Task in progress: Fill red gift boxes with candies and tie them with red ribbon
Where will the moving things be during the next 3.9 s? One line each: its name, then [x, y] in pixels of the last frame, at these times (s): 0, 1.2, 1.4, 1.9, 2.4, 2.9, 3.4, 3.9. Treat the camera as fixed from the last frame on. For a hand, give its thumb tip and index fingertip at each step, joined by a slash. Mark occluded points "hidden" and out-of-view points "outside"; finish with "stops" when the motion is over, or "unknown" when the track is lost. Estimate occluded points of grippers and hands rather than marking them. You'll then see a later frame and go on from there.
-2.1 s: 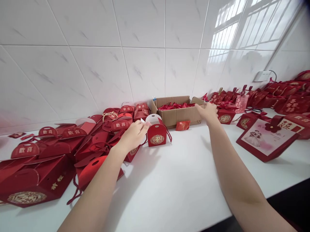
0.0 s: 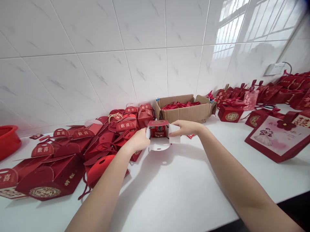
red gift box with cord handles: [159, 134] [154, 117] [156, 135] [157, 177] [169, 205] [166, 173] [166, 170] [162, 177]
red snack packet with black lettering: [159, 131] [156, 154] [156, 154] [156, 154] [158, 150] [164, 119] [182, 108] [153, 168]
right hand: [171, 136]/[168, 134] [171, 105]/[176, 116] [172, 122]/[187, 128] [169, 154]/[180, 151] [163, 150]/[167, 149] [166, 122]/[163, 120] [183, 107]/[185, 109] [171, 160]/[163, 151]

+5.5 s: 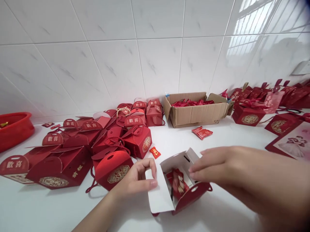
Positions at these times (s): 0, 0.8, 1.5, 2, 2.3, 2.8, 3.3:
red gift box with cord handles: [180, 184] [187, 196] [181, 185] [178, 184] [176, 183] [175, 185] [179, 183]
red snack packet with black lettering: [174, 180] [180, 187] [174, 178] [167, 179] hidden hidden hidden
small dark red and white candy packet: [180, 185] [189, 197] [182, 183] [176, 184] [175, 181] hidden hidden
small red and yellow candy: [155, 152] [194, 100] [169, 188] [162, 189] [163, 186] hidden hidden
orange-red snack packet: [202, 132] [202, 132] [201, 134] [187, 152] [169, 177] [173, 179] [175, 179]
left hand: [158, 184]/[152, 177] [163, 189]/[154, 184] [156, 167]/[150, 176] [154, 162]/[151, 174] [151, 163]/[150, 165] [157, 189]/[163, 163] [160, 215]/[158, 185]
right hand: [206, 170]/[190, 175] [187, 108]/[191, 105] [190, 134]/[192, 133] unknown

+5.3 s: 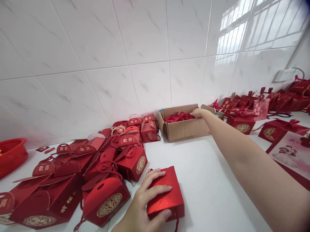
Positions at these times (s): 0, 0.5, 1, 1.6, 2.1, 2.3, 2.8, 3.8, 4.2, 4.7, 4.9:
red gift box with cord handles: [166, 193] [165, 195] [166, 195] [168, 199] [168, 203] [168, 201] [170, 201] [173, 204] [172, 204] [172, 205] [169, 210]
red ribbon: hidden [200, 71] [191, 152] [195, 157] [191, 188] [198, 195] [198, 197] [200, 203] [199, 201] [200, 206] [188, 204]
left hand: [165, 212]/[170, 190] [167, 210]/[171, 189] [169, 208]/[172, 189] [170, 215]/[173, 193] [168, 225]/[169, 190] [160, 208]/[166, 190] [168, 212]/[170, 187] [170, 216]/[173, 199] [170, 215]/[174, 199] [169, 214]/[172, 191] [166, 218]/[164, 183]
right hand: [189, 108]/[191, 108] [210, 63]/[205, 55] [206, 165]/[197, 159] [207, 181]/[206, 182] [178, 183]/[184, 184] [185, 181]/[196, 188] [187, 183]/[193, 188] [180, 189]/[193, 187] [175, 185]/[192, 184] [172, 183]/[178, 181] [161, 184]/[154, 176]

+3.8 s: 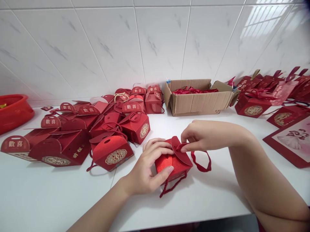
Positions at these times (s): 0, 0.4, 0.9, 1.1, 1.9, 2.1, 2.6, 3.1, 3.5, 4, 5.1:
red gift box with cord handles: [173, 160] [173, 160] [173, 160] [171, 162] [172, 165] [173, 166] [173, 167] [173, 165] [176, 172] stops
red ribbon: [201, 161] [200, 160] [201, 163] [192, 159] [162, 144] [161, 150] [160, 154] [156, 149] [160, 153] [160, 153] [174, 157]
left hand: [170, 168]/[175, 156] [169, 168]/[175, 157] [169, 167]/[174, 150] [167, 169]/[168, 141] [167, 175]/[155, 152] [167, 176]/[154, 151] [167, 182]/[155, 154] [154, 151]/[151, 156] [163, 157]/[157, 167] [164, 160]/[156, 168] [81, 105]/[76, 89]
right hand: [183, 149]/[196, 149] [178, 145]/[195, 146] [175, 144]/[180, 144] [167, 140]/[158, 136] [165, 140]/[168, 144] [167, 148]/[170, 154] [166, 151]/[169, 157] [162, 151]/[164, 155] [164, 152]/[164, 155] [163, 155]/[164, 160] [226, 136]/[223, 136]

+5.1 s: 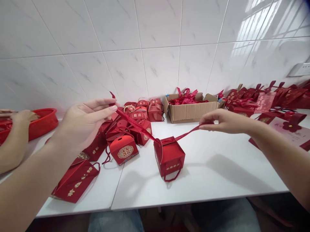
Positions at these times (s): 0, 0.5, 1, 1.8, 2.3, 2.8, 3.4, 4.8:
red gift box with cord handles: [170, 157] [168, 161] [164, 164] [161, 168] stops
red ribbon: [165, 140] [164, 146] [162, 143] [161, 144] [157, 146] [156, 120] [157, 117] [161, 113]
left hand: [117, 110]/[115, 103] [125, 101]/[122, 96] [136, 87]/[132, 87] [144, 84]/[141, 82] [144, 83]/[140, 82] [161, 85]/[158, 84] [165, 82]/[153, 92] unknown
right hand: [200, 129]/[202, 131] [198, 104]/[195, 113] [182, 104]/[171, 100] [176, 94]/[182, 68] [171, 84]/[166, 92] [159, 71]/[153, 100] [153, 87]/[150, 105] [166, 99]/[156, 109]

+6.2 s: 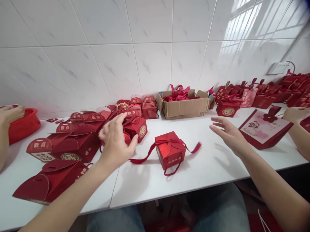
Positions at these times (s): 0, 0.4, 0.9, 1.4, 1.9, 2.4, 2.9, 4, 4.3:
red gift box with cord handles: [170, 151] [171, 152] [171, 159] stops
red ribbon: [169, 142] [169, 143] [172, 151] [179, 143] [176, 143] [172, 143] [170, 145] stops
left hand: [137, 136]/[131, 117] [163, 141]/[156, 150] [163, 148]/[154, 153] [174, 139]/[172, 139] [172, 135]/[174, 139] [171, 136]/[172, 138] [160, 148]/[155, 155] [168, 150]/[169, 134] [170, 149]/[166, 140]
right hand: [209, 127]/[209, 121] [176, 140]/[183, 148] [183, 152]/[191, 160] [185, 143]/[179, 144] [178, 139]/[174, 137] [170, 142]/[168, 146] [168, 144]/[168, 147] [169, 148]/[172, 156] [169, 149]/[169, 152]

